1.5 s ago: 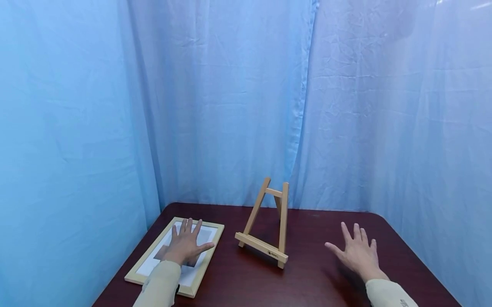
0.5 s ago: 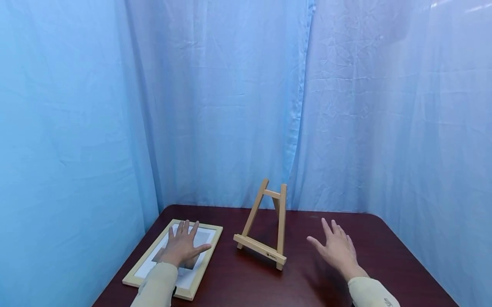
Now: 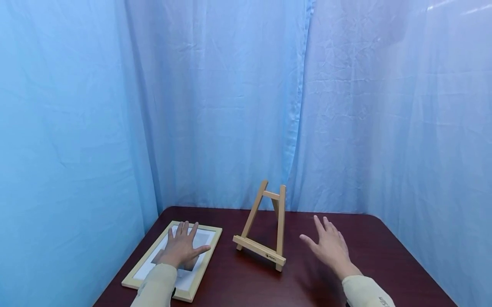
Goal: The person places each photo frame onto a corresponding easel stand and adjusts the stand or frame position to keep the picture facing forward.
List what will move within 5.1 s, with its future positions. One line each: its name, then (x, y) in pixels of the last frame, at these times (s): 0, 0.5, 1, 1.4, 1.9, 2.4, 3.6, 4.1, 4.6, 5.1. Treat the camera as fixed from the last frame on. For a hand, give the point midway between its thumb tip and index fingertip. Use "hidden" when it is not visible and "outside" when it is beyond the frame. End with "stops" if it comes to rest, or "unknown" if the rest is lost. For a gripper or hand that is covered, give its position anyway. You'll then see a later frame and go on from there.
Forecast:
right hand: (312, 224) (303, 220) (295, 217) (287, 216) (277, 216) (268, 219) (242, 230) (234, 237) (226, 243) (222, 248)

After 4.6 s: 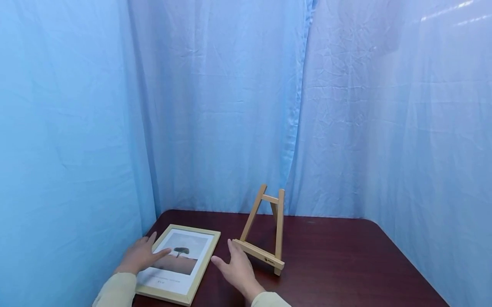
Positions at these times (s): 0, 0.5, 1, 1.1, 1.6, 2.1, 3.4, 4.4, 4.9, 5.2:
wooden photo frame with tree picture: (174, 262) (174, 262) (174, 262) (174, 262) (174, 262) (175, 262) (182, 263) (185, 257) (190, 247) (193, 237)
left hand: (167, 239) (162, 242) (160, 245) (160, 245) (158, 249) (157, 255) (158, 266) unknown
right hand: (226, 246) (221, 251) (217, 258) (216, 260) (211, 265) (213, 266) (215, 277) (219, 269) (224, 260) (227, 252)

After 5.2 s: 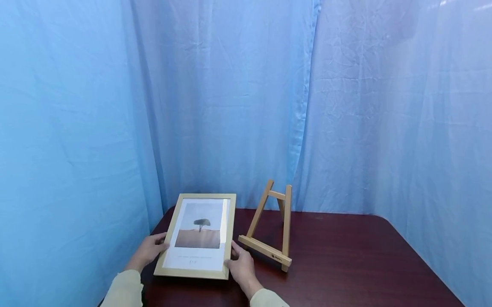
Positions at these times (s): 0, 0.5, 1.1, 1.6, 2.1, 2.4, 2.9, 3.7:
wooden photo frame with tree picture: (199, 234) (202, 224) (207, 211) (213, 203) (220, 198) (224, 196) (229, 196) (240, 195)
left hand: (173, 237) (175, 228) (181, 216) (186, 206) (193, 201) (197, 199) (201, 198) (212, 195)
right hand: (233, 249) (237, 240) (244, 228) (249, 220) (256, 216) (260, 214) (264, 214) (274, 217)

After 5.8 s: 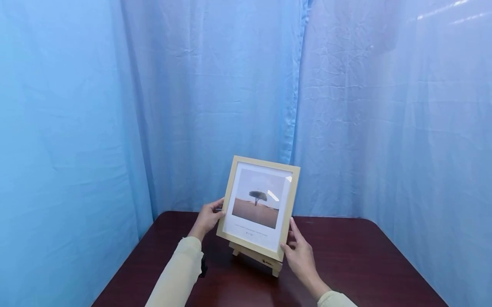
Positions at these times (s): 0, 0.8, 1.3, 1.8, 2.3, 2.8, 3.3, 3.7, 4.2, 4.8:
left hand: (229, 203) (235, 205) (236, 208) (236, 208) (236, 209) (235, 210) (236, 211) (236, 213) stops

